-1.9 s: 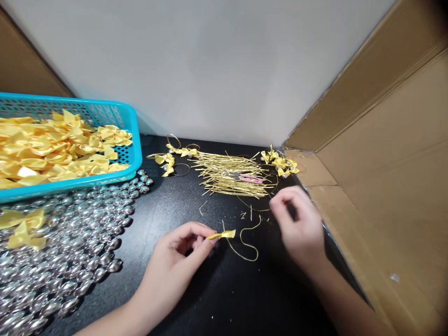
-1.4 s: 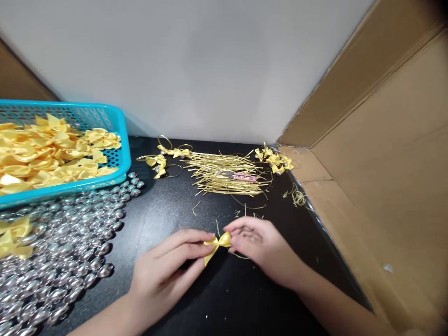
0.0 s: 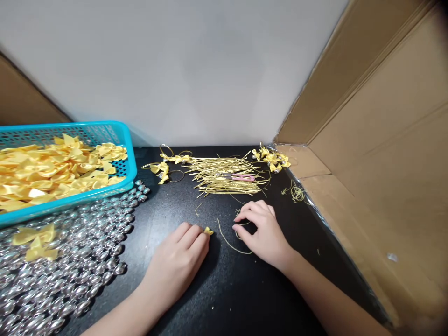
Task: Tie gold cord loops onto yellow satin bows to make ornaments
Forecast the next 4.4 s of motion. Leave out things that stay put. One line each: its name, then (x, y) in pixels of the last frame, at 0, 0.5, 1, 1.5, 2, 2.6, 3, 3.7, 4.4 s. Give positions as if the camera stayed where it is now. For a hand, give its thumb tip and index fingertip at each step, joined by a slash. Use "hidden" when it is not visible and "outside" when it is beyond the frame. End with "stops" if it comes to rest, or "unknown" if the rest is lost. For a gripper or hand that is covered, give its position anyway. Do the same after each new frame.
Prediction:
yellow satin bow: (208, 231) (192, 222) stops
gold cord with needle: (237, 248) (243, 240) (252, 262) (261, 291) (269, 302) (291, 309) (256, 248) (261, 250) (260, 246)
left hand: (206, 238)/(206, 246) (228, 275)/(233, 239) (219, 328)/(235, 320) (223, 291)/(239, 252) (226, 300)/(243, 277) (263, 284)/(262, 294) (238, 226)/(238, 230) (246, 246)/(246, 259) (245, 248)/(240, 262)
right hand: (239, 222)/(238, 224) (267, 235)/(259, 233) (230, 328)/(226, 300) (288, 329)/(271, 320) (284, 316)/(289, 308) (284, 272)/(282, 280) (251, 241)/(251, 245) (243, 249)/(247, 247) (245, 245)/(252, 248)

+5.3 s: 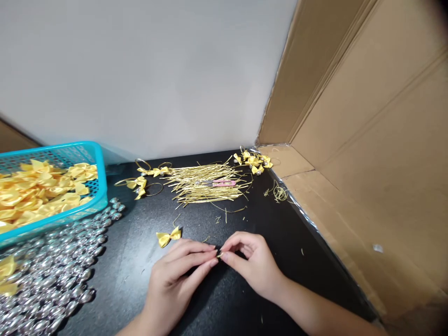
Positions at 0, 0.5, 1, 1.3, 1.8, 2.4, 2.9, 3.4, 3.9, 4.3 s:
gold cord with needle: (219, 255) (212, 258) (219, 251) (218, 257) (219, 255) (219, 257) (219, 261) (220, 286) (220, 301) (222, 299)
left hand: (212, 262)/(221, 260) (190, 250)/(199, 251) (211, 257)/(215, 263) (215, 263)/(215, 273) (219, 259)/(212, 269) (219, 260)/(201, 260) (216, 265)/(202, 274) (226, 302)/(210, 273) (226, 319)/(211, 282) (225, 313)/(212, 281)
right hand: (220, 255)/(220, 255) (220, 254)/(225, 250) (223, 247)/(228, 247) (220, 255)/(223, 253) (223, 256)/(223, 256) (223, 255)/(216, 262) (223, 258)/(212, 260) (216, 293)/(218, 292) (218, 311)/(224, 304) (219, 302)/(228, 302)

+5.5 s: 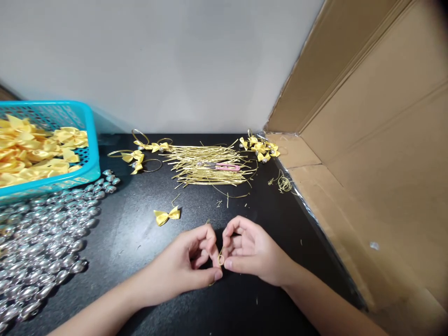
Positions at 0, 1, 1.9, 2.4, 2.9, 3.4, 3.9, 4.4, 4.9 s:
gold cord with needle: (221, 260) (227, 264) (227, 265) (226, 260) (224, 254) (221, 252) (223, 248) stops
left hand: (221, 274)/(205, 260) (219, 272)/(208, 263) (227, 252)/(223, 261) (226, 254)/(218, 270) (225, 247)/(215, 265) (223, 246)/(213, 262) (224, 247)/(218, 264) (227, 250)/(225, 262) (226, 249)/(226, 258)
right hand: (223, 271)/(230, 240) (237, 269)/(232, 243) (227, 273)/(231, 246) (227, 263)/(234, 243) (224, 259)/(231, 258) (224, 249)/(226, 254) (226, 241)/(230, 249) (224, 257)/(225, 245) (232, 241)/(227, 247)

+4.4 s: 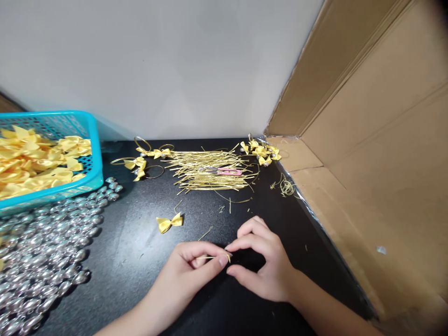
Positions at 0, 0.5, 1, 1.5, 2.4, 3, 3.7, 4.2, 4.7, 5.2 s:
gold cord with needle: (225, 256) (225, 255) (228, 254) (226, 257) (229, 254) (224, 250) (189, 267) stops
pink thread snips: (225, 172) (225, 172) (225, 172) (225, 172) (225, 172) (225, 172) (224, 164) (209, 225) stops
left hand: (231, 257)/(229, 270) (230, 256)/(230, 266) (230, 254)/(230, 268) (230, 254)/(230, 268) (229, 255)/(225, 270) (225, 252)/(218, 267) (192, 219)/(199, 232) (196, 220)/(202, 236) stops
right hand: (229, 265)/(229, 252) (236, 249)/(231, 255) (223, 262)/(222, 249) (226, 255)/(231, 261) (229, 263)/(237, 253) (248, 230)/(249, 231) (225, 167)/(225, 166) (212, 232)/(214, 240) (214, 226)/(216, 236) (214, 224)/(216, 236)

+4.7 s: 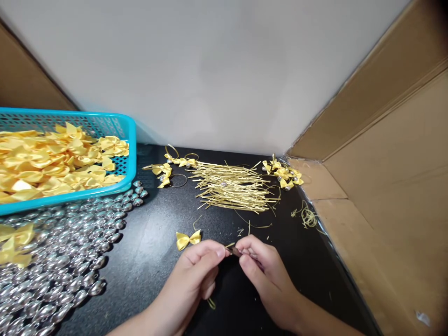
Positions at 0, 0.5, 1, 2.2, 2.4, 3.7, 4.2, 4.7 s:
gold cord with needle: (211, 300) (211, 300) (211, 301) (210, 300) (210, 301) (214, 304) (225, 305) (225, 305)
pink thread snips: (237, 253) (237, 252) (238, 253) (247, 228) (249, 246) (246, 190) (241, 185) (249, 189)
left hand: (226, 247)/(224, 263) (226, 248)/(226, 263) (227, 248)/(228, 263) (225, 250)/(228, 261) (225, 249)/(228, 261) (236, 272)/(240, 288) (186, 248)/(194, 236) (182, 242)/(185, 241)
right hand: (239, 255)/(239, 267) (238, 253)/(238, 265) (238, 252)/(238, 263) (241, 228)/(239, 225) (237, 251)/(236, 248) (238, 189)/(239, 189) (240, 187)/(238, 185) (235, 245)/(237, 246)

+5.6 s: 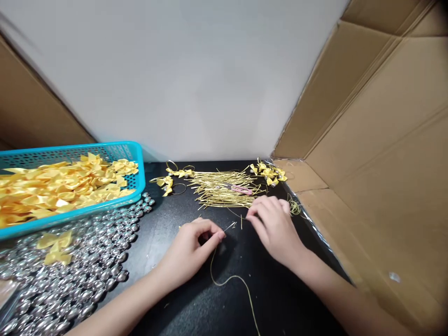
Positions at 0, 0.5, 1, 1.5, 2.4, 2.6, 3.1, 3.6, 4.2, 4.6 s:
yellow satin bow: (190, 233) (189, 234) (189, 234) (194, 233) (214, 224) (220, 227) (221, 230) (222, 229) (222, 230) (216, 230)
gold cord with needle: (230, 278) (237, 281) (264, 253) (297, 235) (267, 226) (267, 225) (268, 226) (269, 225) (269, 224) (265, 228)
left hand: (225, 234)/(224, 246) (228, 256)/(224, 278) (224, 295)/(219, 318) (190, 234)/(191, 237) (214, 232)/(217, 213) (222, 236)/(227, 225) (219, 236)/(218, 244) (219, 238)/(214, 230) (218, 239)/(212, 215) (220, 241)/(214, 243)
right hand: (249, 213)/(248, 220) (227, 250)/(226, 256) (334, 167)/(337, 172) (320, 189)/(323, 191) (224, 234)/(220, 238) (223, 236)/(218, 238) (221, 238)/(218, 241) (232, 228)/(228, 231) (232, 231)/(230, 237) (223, 252)/(226, 260)

